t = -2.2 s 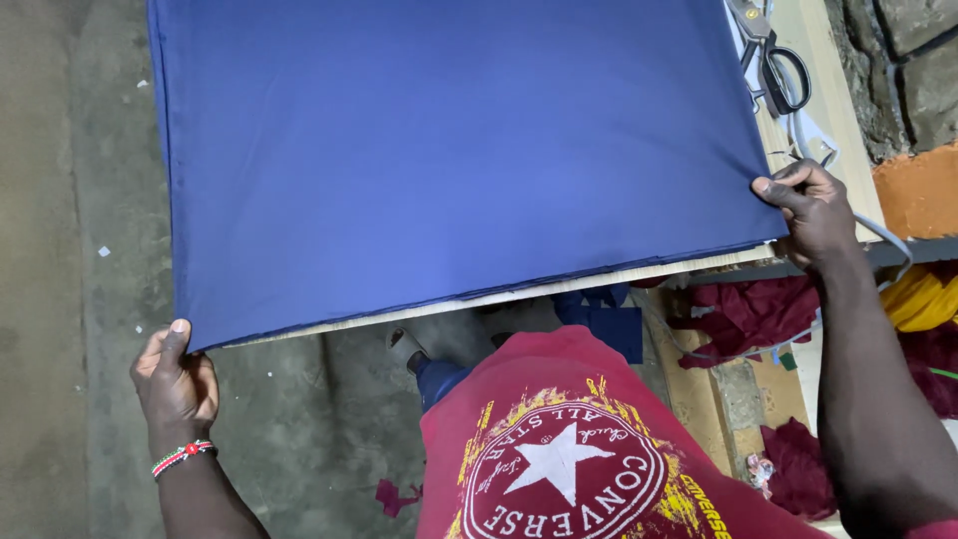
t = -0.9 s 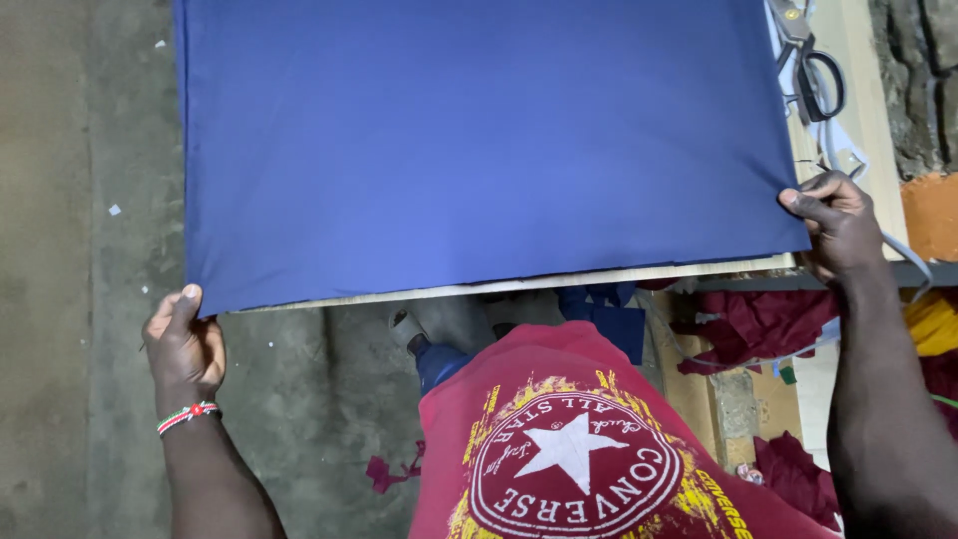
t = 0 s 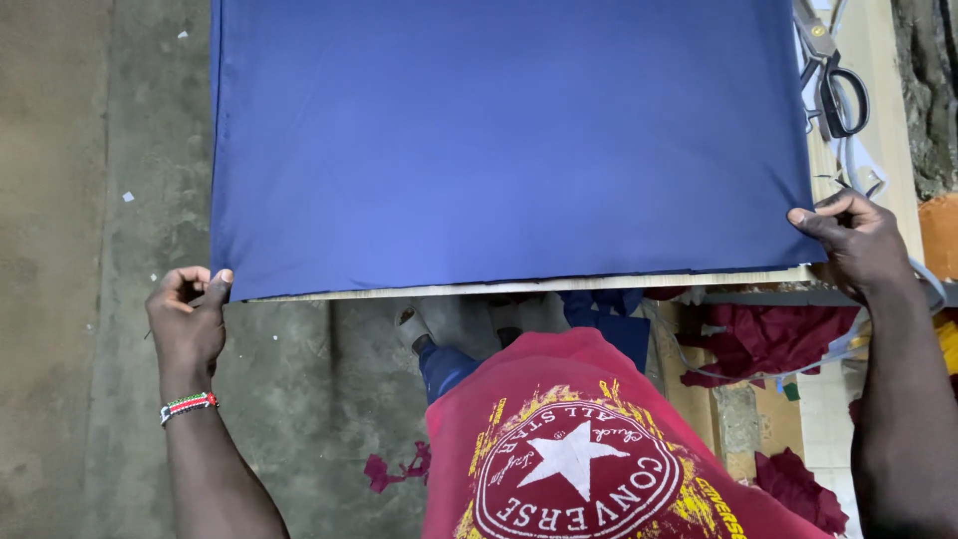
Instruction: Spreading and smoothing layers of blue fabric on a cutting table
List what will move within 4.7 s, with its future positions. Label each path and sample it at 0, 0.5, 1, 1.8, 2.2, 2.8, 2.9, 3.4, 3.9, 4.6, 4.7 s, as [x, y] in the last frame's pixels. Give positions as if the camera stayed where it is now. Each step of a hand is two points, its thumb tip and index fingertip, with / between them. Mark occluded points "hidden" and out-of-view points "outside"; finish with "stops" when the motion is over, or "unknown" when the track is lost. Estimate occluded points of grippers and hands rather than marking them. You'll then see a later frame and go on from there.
blue fabric sheet: [509, 142] [502, 140] [509, 142] [518, 144] [521, 147] [522, 146] [521, 145] [526, 142] [519, 138] [523, 128] [523, 130]
left hand: [225, 274]/[214, 281] [227, 298]/[262, 220] [327, 217]/[275, 233] [315, 174]/[239, 176] [307, 184]/[246, 184] [303, 188]/[244, 182] [304, 187]/[244, 179] [305, 189]/[241, 175] [332, 205]/[386, 157] [486, 187]/[424, 128] [481, 191]/[422, 135]
right hand: [794, 212]/[820, 223] [793, 217]/[817, 223] [790, 217]/[816, 226] [787, 215]/[814, 225] [788, 214]/[812, 223] [790, 216]/[815, 225] [790, 216]/[817, 226] [792, 218]/[818, 234] [788, 224]/[822, 240] [793, 228]/[824, 242] [796, 233]/[823, 245]

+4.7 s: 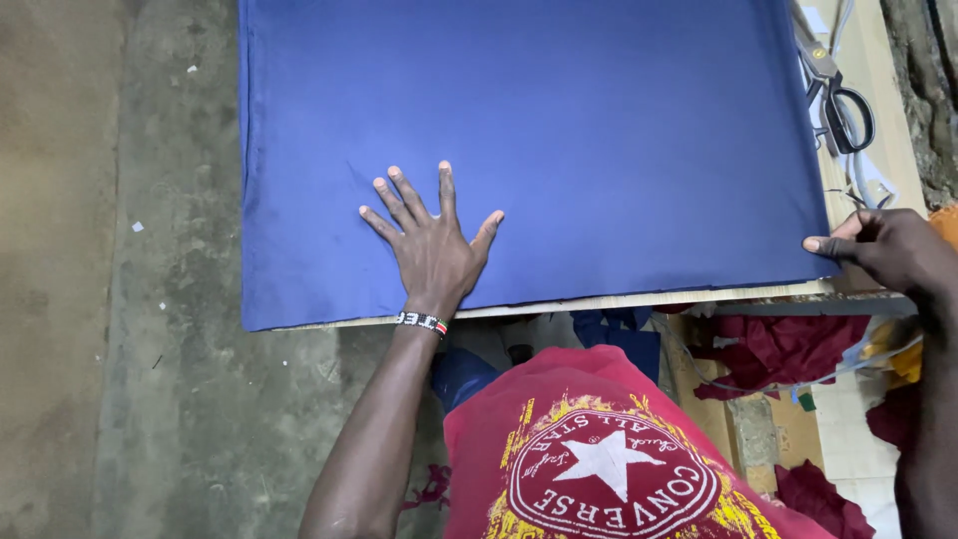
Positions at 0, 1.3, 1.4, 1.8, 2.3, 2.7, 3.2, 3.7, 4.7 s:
blue fabric sheet: [528, 153] [532, 111] [532, 111] [532, 111] [532, 111] [532, 111] [511, 112] [521, 81] [527, 83]
left hand: [501, 215]/[443, 163] [345, 267]/[285, 230] [338, 274]/[279, 240] [302, 240]/[257, 198] [300, 241]/[254, 195] [285, 308]/[284, 248] [266, 101]/[248, 101] [266, 81]/[259, 85] outside
right hand: [807, 245]/[834, 255] [436, 246]/[447, 185] [436, 246]/[446, 187] [439, 241]/[441, 184] [405, 215]/[443, 187] [201, 259]/[212, 203] [184, 277]/[181, 211] [185, 278]/[188, 219] [175, 279]/[190, 224]

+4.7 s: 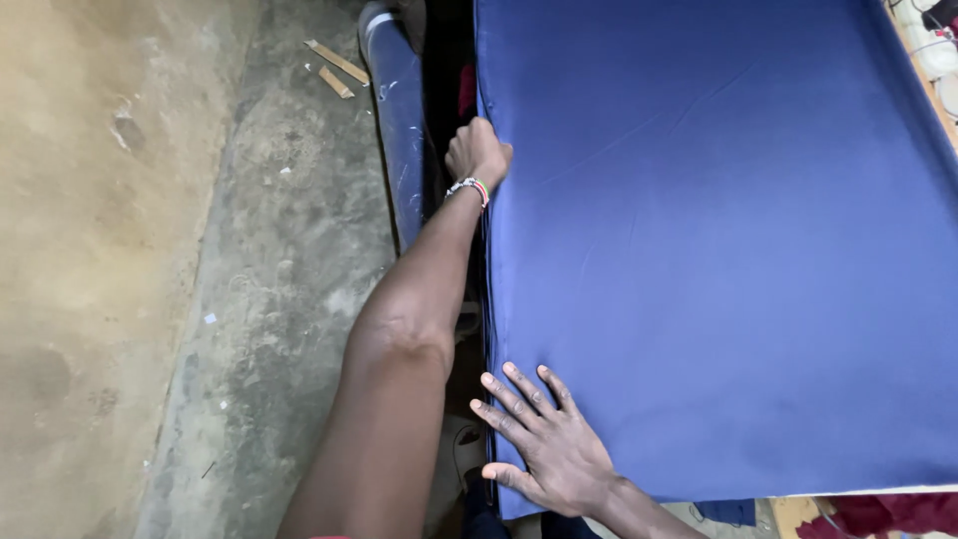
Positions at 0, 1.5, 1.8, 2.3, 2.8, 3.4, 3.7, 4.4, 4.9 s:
blue fabric sheet: [718, 247] [748, 276] stops
left hand: [501, 146]/[491, 141] [539, 279]/[519, 238] [508, 272]/[507, 237] [510, 274]/[506, 235] [662, 339]/[658, 293] [676, 358]/[660, 312] [663, 368]/[664, 318] outside outside
right hand: [481, 473]/[473, 402] [487, 472]/[480, 403] [498, 475]/[490, 401] [651, 393]/[681, 327] [670, 394]/[692, 336] [936, 377]/outside outside outside outside

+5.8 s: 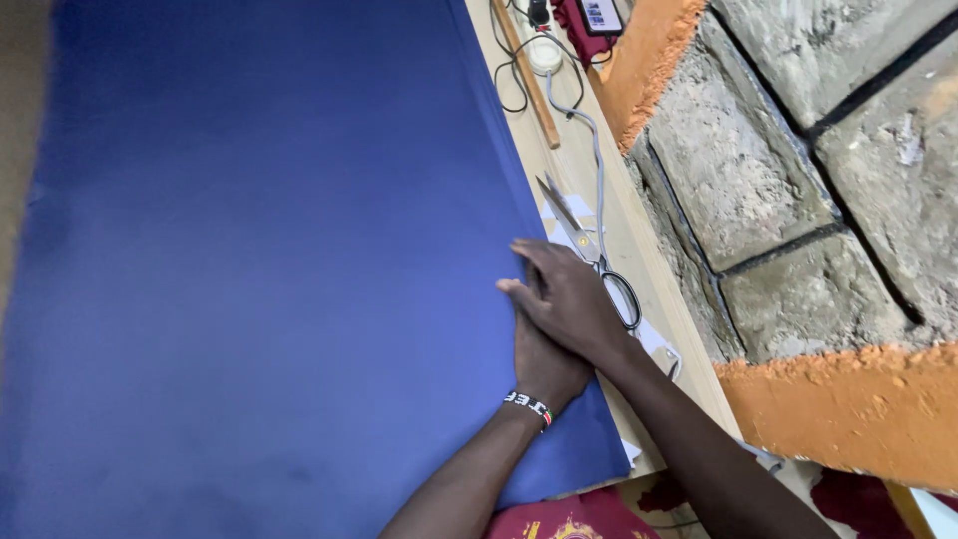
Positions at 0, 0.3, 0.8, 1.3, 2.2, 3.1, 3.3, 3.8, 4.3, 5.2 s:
left hand: [595, 322]/[581, 267] [588, 323]/[560, 274] [589, 323]/[558, 270] [598, 334]/[578, 302] [642, 480]/[600, 431] [336, 404]/[285, 367] [329, 404]/[275, 367] [331, 405]/[281, 369] [335, 401]/[281, 364] [30, 498]/[6, 459]
right hand: [500, 284]/[511, 244] [473, 212]/[493, 154] [479, 209]/[503, 158] [476, 258]/[495, 196] [450, 379]/[443, 308] [467, 465]/[437, 409] [474, 530]/[425, 478] [350, 489]/[331, 418] [468, 417]/[501, 344] [494, 398]/[531, 342]

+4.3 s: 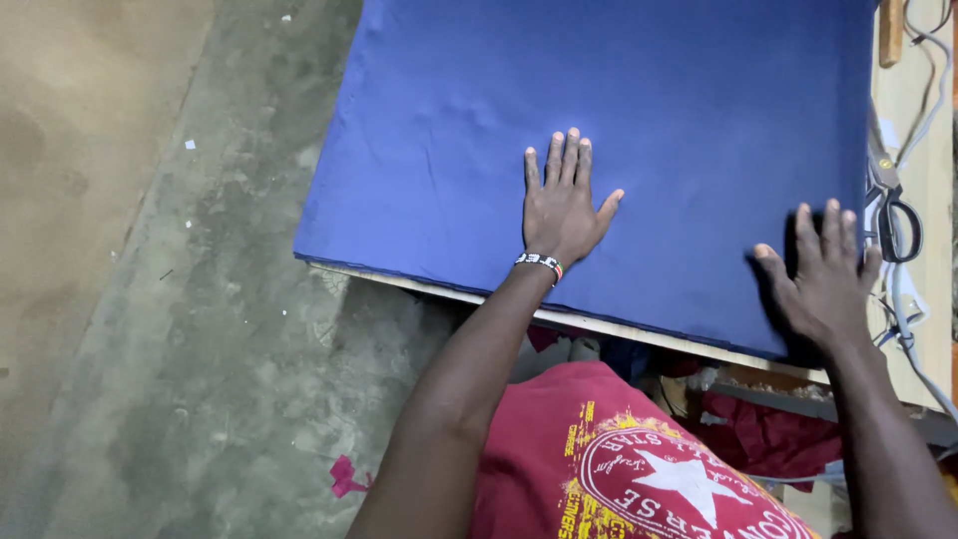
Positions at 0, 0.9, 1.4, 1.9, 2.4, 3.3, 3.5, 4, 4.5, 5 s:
left hand: [621, 191]/[585, 140] [351, 153]/[343, 113] [348, 157]/[339, 117] [346, 154]/[339, 116] [335, 148]/[335, 113] [350, 158]/[335, 117] [332, 164]/[341, 136] [305, 163]/[318, 148] [330, 157]/[320, 122] [332, 161]/[322, 119]
right hand: [761, 248]/[802, 207] [767, 252]/[814, 224] [763, 251]/[812, 222] [765, 251]/[812, 223] [766, 251]/[814, 221] [332, 126]/[370, 77] [262, 94]/[323, 53] [267, 95]/[327, 57] [321, 137]/[372, 92] [329, 161]/[366, 113]

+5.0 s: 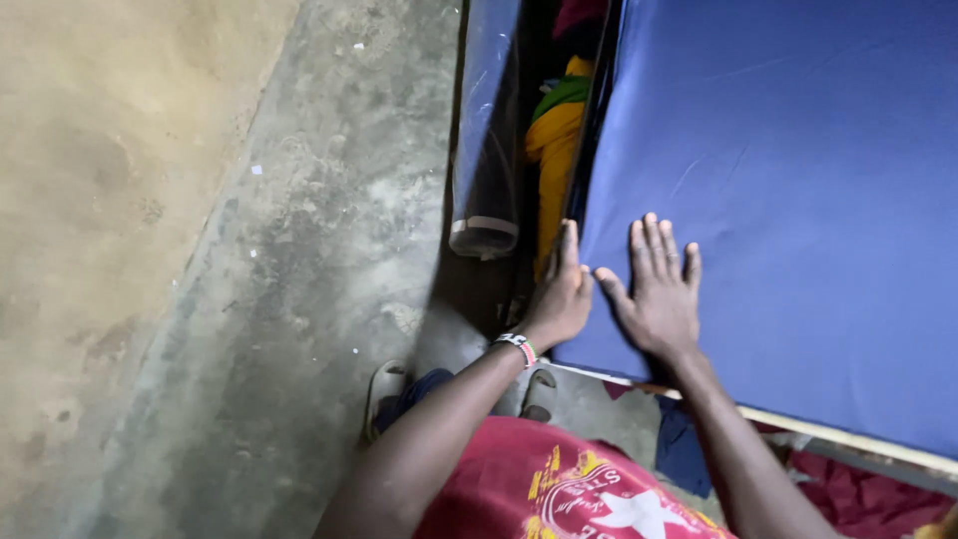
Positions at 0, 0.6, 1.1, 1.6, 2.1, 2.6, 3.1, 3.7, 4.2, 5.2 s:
blue fabric sheet: hidden hidden hidden outside [236, 258] [344, 168] [286, 142] [317, 157] [319, 125] [325, 182]
left hand: [583, 267]/[572, 222] [358, 311]/[369, 303] [283, 319]/[291, 327] [81, 148]/[172, 163] [195, 292]/[220, 264] [274, 267]/[291, 255] [274, 242]/[286, 241] [233, 222]/[249, 224] [322, 205]/[314, 216] [295, 296]/[316, 294]
right hand: [597, 274]/[635, 225] [485, 249]/[571, 219] [469, 270]/[523, 244] outside [279, 114]/[319, 130] [357, 256]/[362, 264] [299, 237]/[306, 242] [365, 244]/[352, 253] [264, 302]/[272, 303] [352, 295]/[341, 307]

